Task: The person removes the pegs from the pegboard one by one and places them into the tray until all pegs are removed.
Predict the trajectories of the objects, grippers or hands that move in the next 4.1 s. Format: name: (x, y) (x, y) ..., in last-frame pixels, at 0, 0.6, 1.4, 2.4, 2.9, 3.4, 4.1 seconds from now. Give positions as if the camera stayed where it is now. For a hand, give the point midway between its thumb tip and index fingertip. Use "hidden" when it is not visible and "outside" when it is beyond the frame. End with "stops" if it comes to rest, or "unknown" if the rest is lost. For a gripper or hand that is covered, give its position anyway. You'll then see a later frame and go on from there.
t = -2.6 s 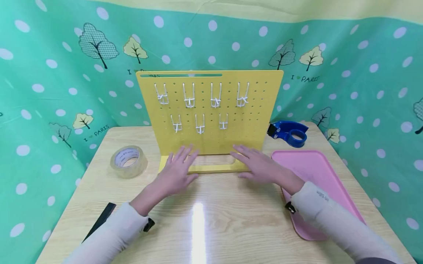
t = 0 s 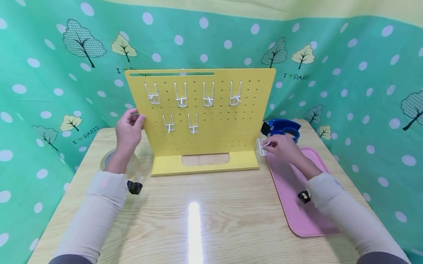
white wire peg hook: (262, 148) (275, 159) stops
right hand: (261, 148) (274, 159) (277, 142) (204, 129) (191, 129) (189, 128) (196, 130)

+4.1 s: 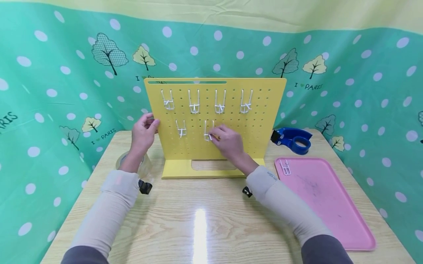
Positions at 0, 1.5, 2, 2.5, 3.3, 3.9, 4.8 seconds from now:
white wire peg hook: (209, 132) (298, 162) (298, 170) stops
right hand: (207, 134) (298, 163) (298, 171) (302, 168) (270, 143) (220, 138) (179, 130)

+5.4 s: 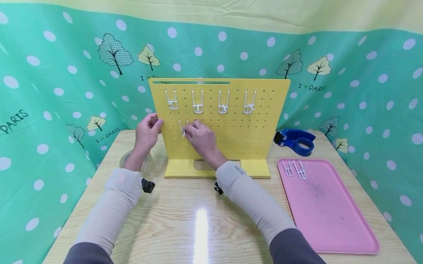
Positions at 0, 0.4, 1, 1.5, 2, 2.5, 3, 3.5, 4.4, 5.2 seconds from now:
white wire peg hook: (184, 130) (183, 130) (191, 133) (227, 136) (264, 141) (298, 146) (314, 162) (313, 170) stops
right hand: (180, 130) (180, 130) (188, 134) (225, 136) (262, 140) (298, 147) (315, 163) (311, 170) (315, 141) (262, 108)

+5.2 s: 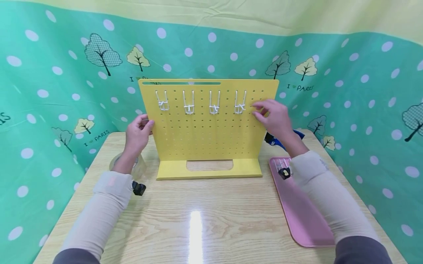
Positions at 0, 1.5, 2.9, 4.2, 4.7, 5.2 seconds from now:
white wire peg hook: (240, 104) (242, 104) (312, 150) (313, 168) stops
right hand: (252, 108) (240, 104) (311, 152) (315, 167) (312, 140) (282, 131)

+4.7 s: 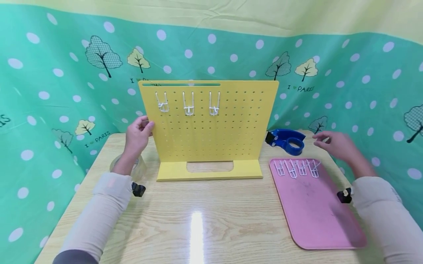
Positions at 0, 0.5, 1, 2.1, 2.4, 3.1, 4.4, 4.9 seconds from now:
white wire peg hook: (214, 106) (214, 106) (214, 106) (214, 106) (214, 105) (241, 124) (286, 187) (288, 190)
right hand: (313, 141) (282, 132) (250, 117) (212, 106) (212, 106) (239, 126) (285, 188) (286, 191)

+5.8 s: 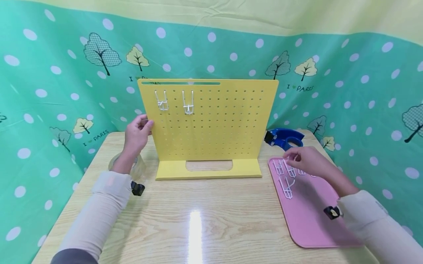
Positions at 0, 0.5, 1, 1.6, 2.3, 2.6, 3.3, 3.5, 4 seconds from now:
white wire peg hook: (188, 104) (188, 104) (188, 104) (188, 104) (188, 105) (188, 105) (207, 120) (221, 127) (252, 143)
right hand: (284, 162) (246, 140) (208, 119) (186, 107) (184, 105) (183, 105) (204, 121) (217, 130) (250, 145)

